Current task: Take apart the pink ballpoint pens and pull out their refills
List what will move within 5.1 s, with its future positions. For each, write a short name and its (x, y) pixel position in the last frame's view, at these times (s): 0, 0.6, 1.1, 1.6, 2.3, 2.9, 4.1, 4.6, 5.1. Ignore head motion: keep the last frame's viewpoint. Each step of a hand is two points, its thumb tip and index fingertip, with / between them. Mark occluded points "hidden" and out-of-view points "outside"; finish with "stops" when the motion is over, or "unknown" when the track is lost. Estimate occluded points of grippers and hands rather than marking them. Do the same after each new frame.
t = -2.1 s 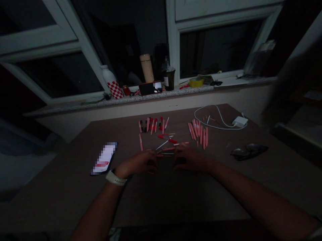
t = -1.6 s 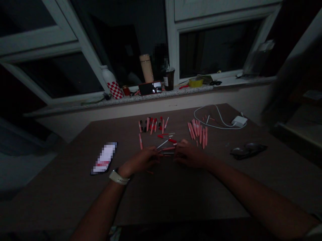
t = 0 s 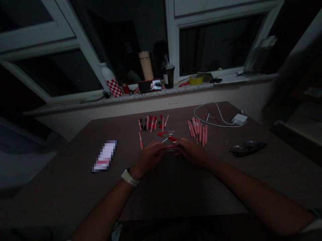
left hand: (166, 151)/(169, 148) (165, 150)/(169, 147) (169, 153)/(172, 149) (161, 145)/(162, 144) (163, 148)/(164, 148) (167, 153)/(170, 150) (161, 147)/(160, 147) (164, 156)/(161, 153) (162, 148)/(161, 147)
right hand: (176, 149)/(173, 148) (176, 148)/(173, 148) (173, 153)/(173, 152) (177, 149)/(177, 147) (175, 151)/(175, 150) (172, 155)/(171, 151) (180, 138)/(182, 137) (176, 147)/(176, 147) (177, 151)/(176, 152)

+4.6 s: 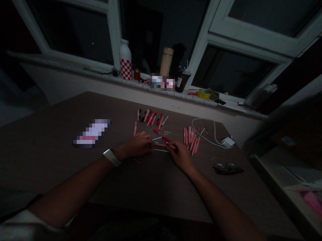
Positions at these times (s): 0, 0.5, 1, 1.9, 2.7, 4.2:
pink pen with white refill: (160, 151) (159, 152) (161, 144) (164, 141) (164, 144) (170, 141)
left hand: (154, 152)/(152, 148) (156, 144)/(153, 143) (155, 140)/(158, 139) (154, 139)/(154, 141) (154, 142)/(155, 143) (151, 152)/(151, 153)

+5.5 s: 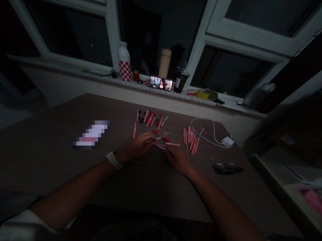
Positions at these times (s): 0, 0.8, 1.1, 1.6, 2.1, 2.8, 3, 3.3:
left hand: (156, 143)/(157, 143) (158, 149)/(160, 147) (158, 146)/(158, 136) (155, 142)/(156, 140) (156, 146)/(160, 144) (156, 147)/(164, 143) (156, 146)/(163, 143) (156, 144)/(160, 144)

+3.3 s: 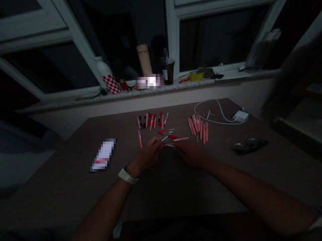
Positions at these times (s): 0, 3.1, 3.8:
left hand: (162, 146)/(167, 144) (165, 147)/(164, 152) (163, 146)/(164, 150)

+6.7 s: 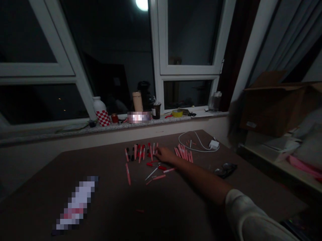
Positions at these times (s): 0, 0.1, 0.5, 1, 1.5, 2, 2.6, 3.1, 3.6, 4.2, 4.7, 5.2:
pink ballpoint pen: hidden hidden hidden hidden (182, 156) (166, 160) (161, 171) (168, 173) (164, 173) (165, 170) (164, 167) (161, 168)
right hand: (155, 155)/(155, 151) (159, 154)/(159, 150) (176, 161)/(174, 157) (184, 162)/(185, 163) (182, 162)/(184, 160) (175, 171)/(176, 174) (165, 190)/(163, 189) (164, 175)/(166, 177) (168, 167)/(170, 174) (168, 166)/(169, 170) (168, 162)/(169, 167) (166, 163)/(167, 168)

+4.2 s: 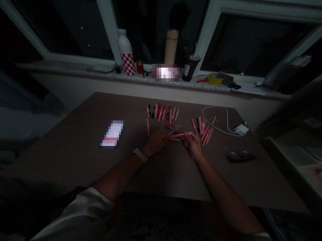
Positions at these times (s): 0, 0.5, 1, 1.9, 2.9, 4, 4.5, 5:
pink ballpoint pen: (180, 135) (180, 132) (178, 132) (180, 132) (179, 133) (189, 133) (193, 134) (192, 134)
left hand: (169, 136)/(169, 139) (170, 136)/(168, 138) (168, 135)/(167, 138) (168, 134)/(167, 138) (167, 135)/(167, 140) (166, 138)/(173, 134) (166, 137)/(172, 131) (167, 136)/(168, 135)
right hand: (185, 133)/(185, 136) (185, 130)/(184, 134) (184, 130)/(183, 134) (186, 130)/(182, 135) (180, 131)/(179, 135) (188, 130)/(187, 134) (191, 130)/(191, 133) (191, 130)/(191, 134)

